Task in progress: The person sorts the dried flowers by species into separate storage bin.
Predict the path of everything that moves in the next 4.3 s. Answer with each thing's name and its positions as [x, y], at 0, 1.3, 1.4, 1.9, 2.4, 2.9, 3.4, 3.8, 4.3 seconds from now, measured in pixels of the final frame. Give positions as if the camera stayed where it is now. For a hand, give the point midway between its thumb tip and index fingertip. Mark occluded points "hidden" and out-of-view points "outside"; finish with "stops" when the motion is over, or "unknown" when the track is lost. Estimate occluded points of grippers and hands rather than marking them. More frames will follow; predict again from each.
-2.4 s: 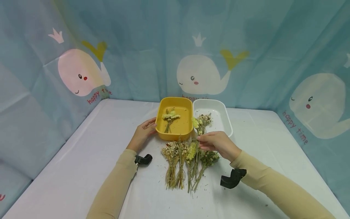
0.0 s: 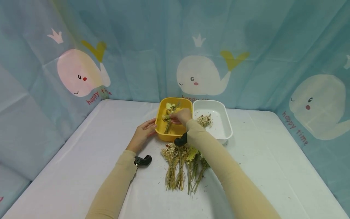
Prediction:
right hand: [166, 115] [168, 121] [168, 119] [175, 112] [190, 130] [198, 141] [205, 153] [206, 161] [206, 167]

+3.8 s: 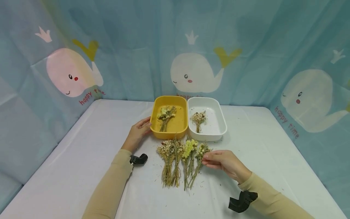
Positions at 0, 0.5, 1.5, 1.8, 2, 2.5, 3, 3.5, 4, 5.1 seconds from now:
yellow-green dried flower bunch: [201, 156] [201, 156] [201, 156] [201, 156] [201, 156] [202, 152] [202, 152] [203, 151] [209, 152] [211, 134]
right hand: [201, 158] [202, 164] [198, 165] [196, 167] [195, 165] [193, 163] [193, 162] [195, 164] [202, 166] [207, 149]

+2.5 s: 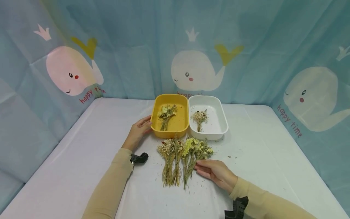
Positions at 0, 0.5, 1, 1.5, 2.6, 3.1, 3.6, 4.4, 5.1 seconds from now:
yellow-green dried flower bunch: [202, 153] [202, 153] [204, 152] [210, 153] [213, 135] [206, 122] [199, 114] [191, 107] [185, 102]
right hand: [194, 162] [194, 162] [196, 163] [203, 166] [208, 148] [203, 133] [195, 124] [187, 116] [181, 109]

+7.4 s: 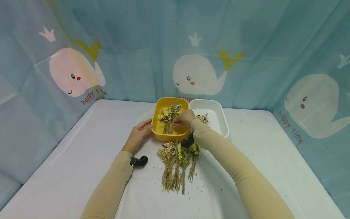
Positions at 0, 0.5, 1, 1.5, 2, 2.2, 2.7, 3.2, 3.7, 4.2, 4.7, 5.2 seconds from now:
right hand: [170, 120] [170, 120] [170, 119] [180, 129] [189, 141] [189, 146] [189, 156] [188, 164] [185, 168] [183, 171] [181, 173] [180, 173]

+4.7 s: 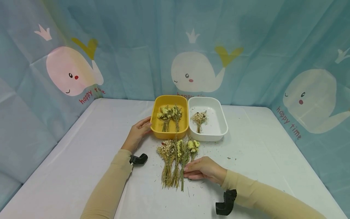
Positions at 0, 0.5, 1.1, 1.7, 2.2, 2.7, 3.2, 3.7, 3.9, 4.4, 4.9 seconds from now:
long yellow dried flower bunch with grass: [184, 156] [183, 156] [183, 155] [187, 153] [187, 144] [183, 127] [177, 116] [173, 108] [172, 107] [170, 105] [167, 107]
right hand: [181, 170] [179, 171] [178, 170] [182, 169] [183, 161] [180, 143] [173, 129] [169, 119] [167, 117] [164, 113] [161, 114]

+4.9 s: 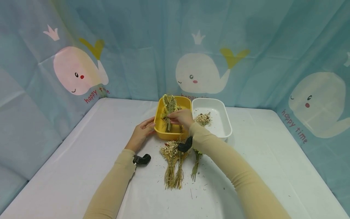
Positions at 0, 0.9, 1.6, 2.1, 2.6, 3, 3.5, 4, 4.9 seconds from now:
long yellow dried flower bunch with grass: [171, 108] [167, 115] stops
right hand: [165, 115] [162, 122] [162, 118] [171, 122] [183, 133] [193, 142] [197, 151] [198, 156] [195, 160]

